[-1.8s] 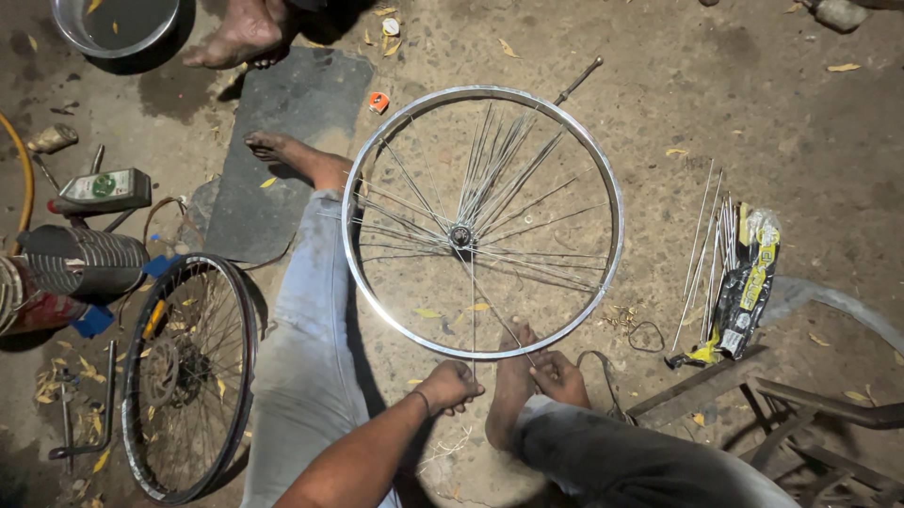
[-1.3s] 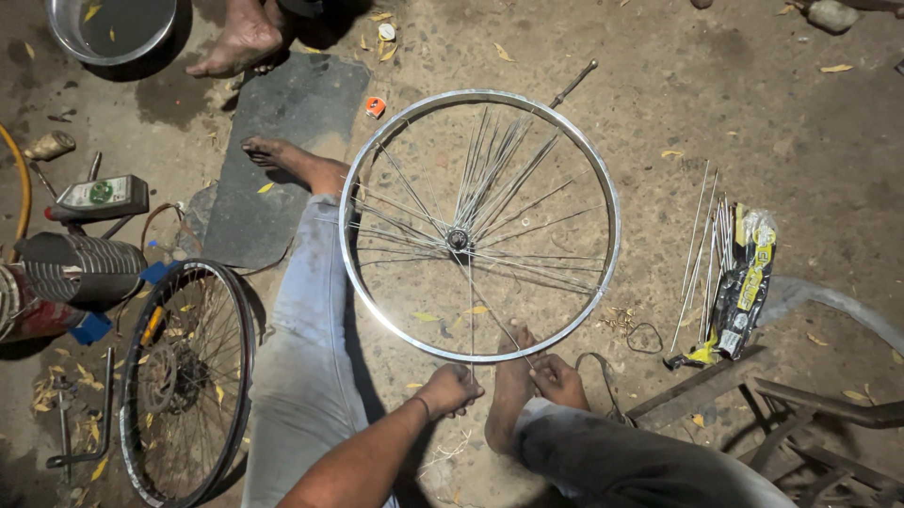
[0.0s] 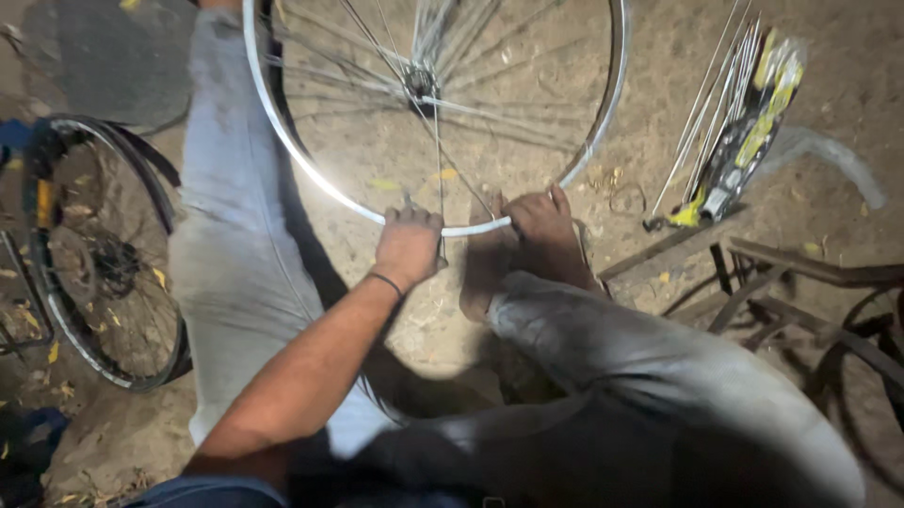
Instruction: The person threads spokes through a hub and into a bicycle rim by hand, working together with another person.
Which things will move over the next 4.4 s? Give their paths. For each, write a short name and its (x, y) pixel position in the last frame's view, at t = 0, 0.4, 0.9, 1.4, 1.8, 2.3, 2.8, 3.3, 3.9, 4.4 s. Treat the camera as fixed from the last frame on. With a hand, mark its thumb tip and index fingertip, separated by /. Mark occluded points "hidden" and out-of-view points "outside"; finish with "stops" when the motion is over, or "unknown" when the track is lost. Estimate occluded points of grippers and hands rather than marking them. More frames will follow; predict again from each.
silver bicycle wheel with hub and loose spokes: (434, 68) (446, 86) (446, 85) (447, 95) (450, 103) (447, 104) (445, 103) (444, 54) (441, 116) (440, 120)
left hand: (445, 268)/(436, 237) (431, 284)/(429, 237) (439, 294)/(429, 239) (440, 283)/(430, 252) (441, 271)/(434, 261) (439, 266)/(436, 266) (451, 280)/(437, 266) (450, 263)/(434, 243) (445, 142)/(444, 141) (449, 149)/(449, 144)
right hand: (514, 243)/(511, 216) (517, 270)/(502, 229) (511, 257)/(500, 225) (509, 261)/(505, 236) (508, 263)/(514, 250) (512, 261)/(516, 246) (513, 263)/(515, 243) (516, 233)/(518, 229) (496, 176)/(497, 160) (517, 163)/(519, 151)

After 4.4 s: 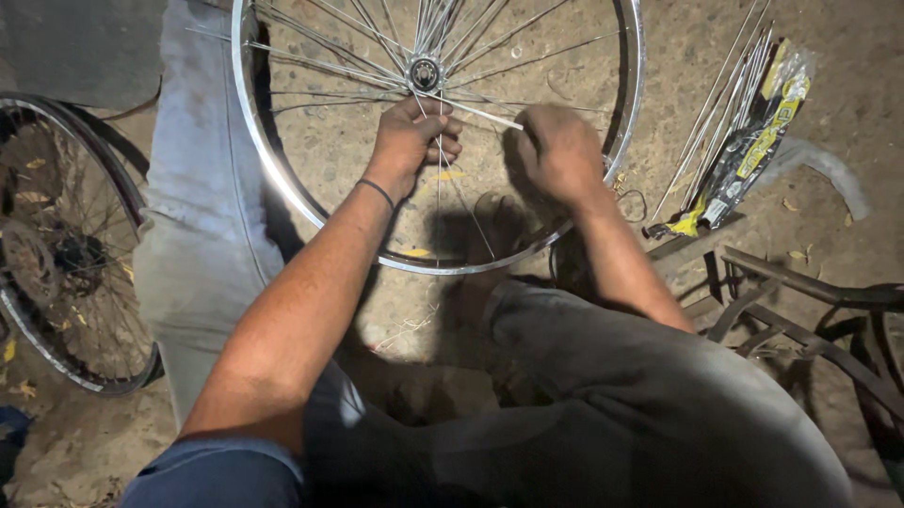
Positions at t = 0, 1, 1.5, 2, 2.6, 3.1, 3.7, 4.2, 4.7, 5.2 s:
silver bicycle wheel with hub and loose spokes: (436, 85) (432, 70) (428, 75) (422, 72) (432, 67) (430, 67) (436, 74) (433, 75) (431, 75) (451, 84)
left hand: (445, 118)/(443, 112) (447, 117)/(451, 109) (446, 116)/(447, 107) (446, 116)/(448, 94) (452, 117)/(456, 99) (452, 117)/(453, 101) (452, 117)/(449, 107) (450, 117)/(449, 108) (453, 111)/(449, 112) (461, 121)/(438, 128)
right hand: (521, 138)/(524, 125) (512, 91)/(495, 90) (528, 110)/(513, 109) (534, 122)/(515, 122) (571, 59)/(556, 56) (559, 38)/(552, 44) (471, 67)/(459, 43) (494, 61)/(499, 40) (561, 82)/(570, 79) (521, 194)/(536, 183)

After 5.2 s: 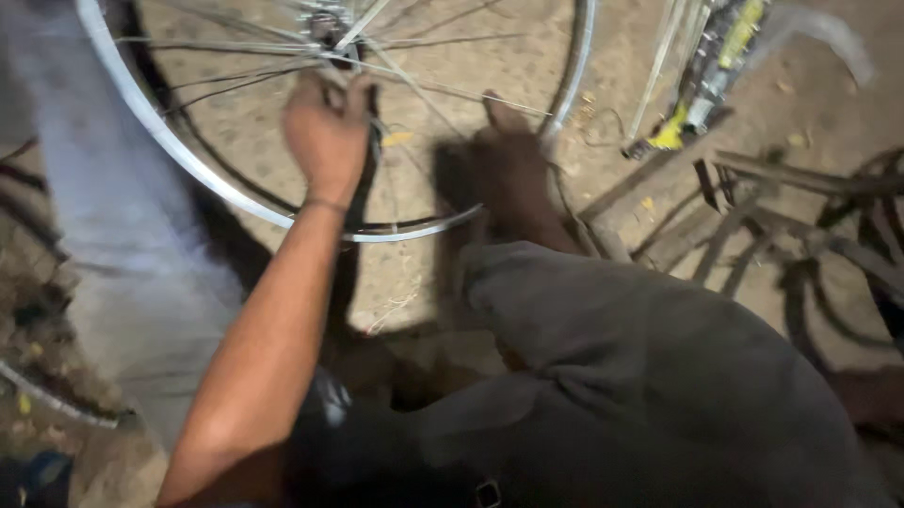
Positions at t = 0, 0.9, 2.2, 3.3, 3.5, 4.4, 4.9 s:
silver bicycle wheel with hub and loose spokes: (336, 35) (343, 26) (338, 78) (322, 66) (321, 62) (325, 38) (323, 35)
left hand: (362, 79)/(338, 94) (478, 155)/(480, 135) (469, 152)/(471, 137) (480, 164)/(496, 167) (482, 169)/(498, 167) (496, 172)/(500, 157) (490, 170)/(490, 159)
right hand: (457, 146)/(471, 130) (543, 72)/(554, 66) (589, 91)/(594, 91) (496, 178)/(499, 172) stops

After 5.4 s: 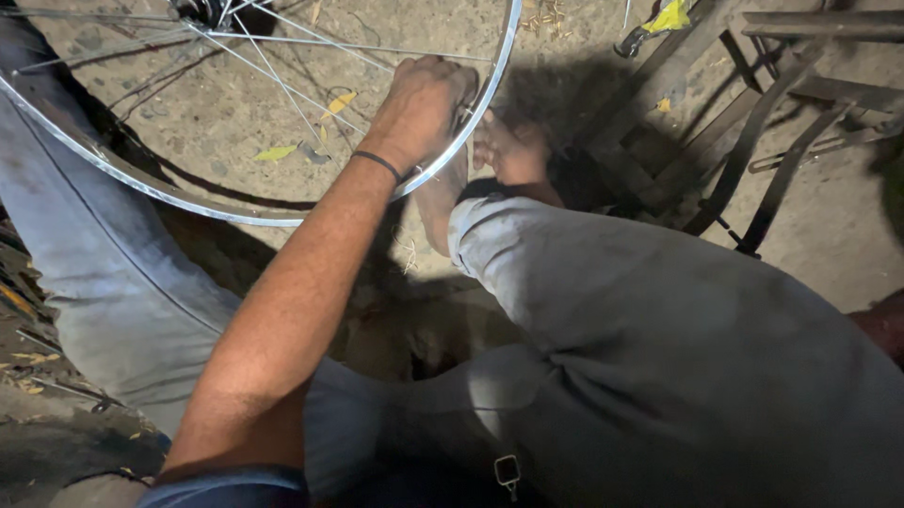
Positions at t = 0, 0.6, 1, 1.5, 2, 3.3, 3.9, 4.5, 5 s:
left hand: (476, 117)/(466, 102) (477, 118)/(465, 95) (472, 121)/(465, 95) (472, 118)/(466, 99) (468, 117)/(471, 97) (474, 152)/(459, 132) (476, 87)/(485, 75) (487, 82)/(487, 71) (501, 94)/(489, 73)
right hand: (488, 116)/(483, 122) (484, 108)/(479, 124) (482, 117)/(480, 124) (480, 117)/(480, 120) (486, 108)/(482, 137) (501, 115)/(498, 109) (509, 98)/(505, 82) (499, 91)/(496, 81) (500, 87)/(502, 81)

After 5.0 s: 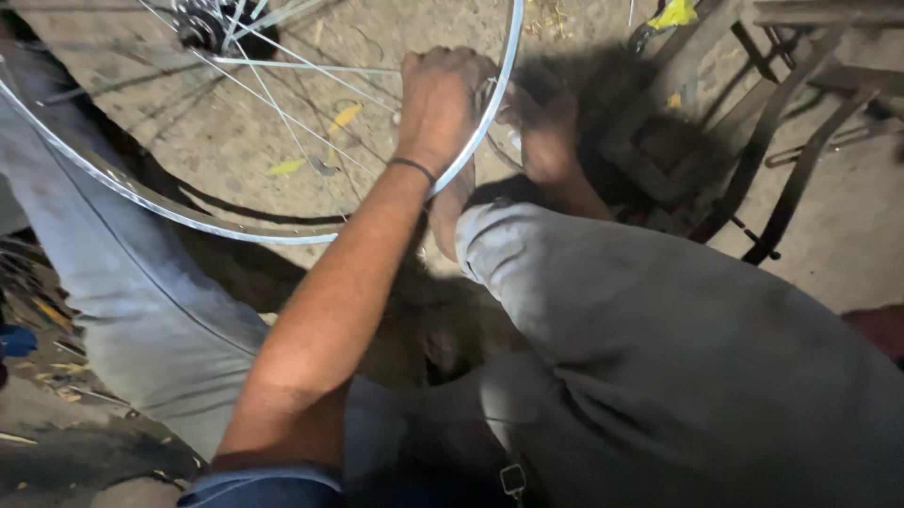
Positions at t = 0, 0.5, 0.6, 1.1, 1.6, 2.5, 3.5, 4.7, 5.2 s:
silver bicycle wheel with hub and loose spokes: (233, 28) (226, 35) (229, 33) (225, 34) (215, 31) (225, 36) (227, 43) (233, 54) (205, 67)
left hand: (504, 94)/(491, 74) (505, 98)/(491, 74) (502, 95)/(489, 73) (504, 106)/(489, 80) (503, 99)/(486, 64) (481, 104)/(481, 1) (486, 107)/(484, 5) (268, 95)/(262, 107) (217, 88)/(214, 80)
right hand: (505, 86)/(506, 80) (514, 87)/(519, 74) (512, 88)/(516, 73) (511, 83)/(509, 73) (501, 84)/(502, 74) (500, 76)/(497, 74) (499, 57)/(499, 94) (482, 82)/(491, 79) (508, 53)/(523, 29)

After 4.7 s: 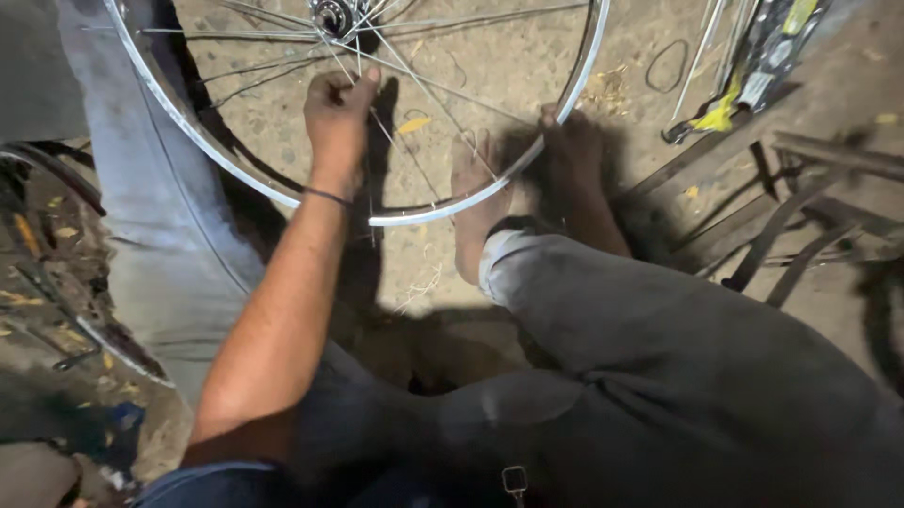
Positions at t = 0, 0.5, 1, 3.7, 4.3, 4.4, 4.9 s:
silver bicycle wheel with hub and loose spokes: (350, 28) (333, 29) (324, 15) (337, 24) (359, 23) (353, 20) (368, 17)
left hand: (370, 70)/(358, 79) (336, 49)/(332, 42) (343, 46)/(342, 44) (360, 39)/(358, 62) (364, 42)/(330, 57) (404, 63)/(375, 52) (515, 93)/(527, 84)
right hand: (542, 121)/(547, 121) (584, 99)/(599, 86) outside outside (511, 118)/(520, 97) (508, 114)/(521, 89) (617, 109)/(628, 92)

